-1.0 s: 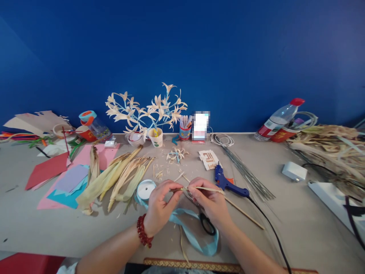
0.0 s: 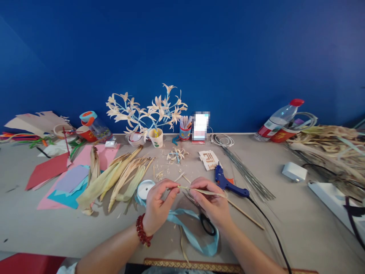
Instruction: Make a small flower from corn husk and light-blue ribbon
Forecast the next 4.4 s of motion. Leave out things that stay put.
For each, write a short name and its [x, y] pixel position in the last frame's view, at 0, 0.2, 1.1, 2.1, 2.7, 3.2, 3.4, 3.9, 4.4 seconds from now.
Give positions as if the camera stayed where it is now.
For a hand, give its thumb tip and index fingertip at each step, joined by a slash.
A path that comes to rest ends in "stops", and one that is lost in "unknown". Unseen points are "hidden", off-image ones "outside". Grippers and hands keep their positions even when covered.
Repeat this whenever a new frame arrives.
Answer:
thin corn husk strip: [205, 192] [205, 192] [183, 211] [184, 200] [186, 197] [186, 192] [187, 192] [187, 193] hidden
left hand: [176, 189]/[179, 187] [176, 189]/[179, 187] [181, 193]/[183, 196] [185, 195]/[184, 199] [185, 198]/[187, 204] [186, 201]/[185, 209] [187, 203]/[187, 208] [187, 203]/[187, 211] [185, 202]/[189, 203]
right hand: [192, 190]/[191, 191] [192, 190]/[191, 190] [187, 197]/[182, 192] [190, 197]/[183, 194] [188, 190]/[191, 201] [187, 196]/[194, 206] [187, 193]/[197, 207] [186, 195]/[196, 208] [188, 188]/[199, 207]

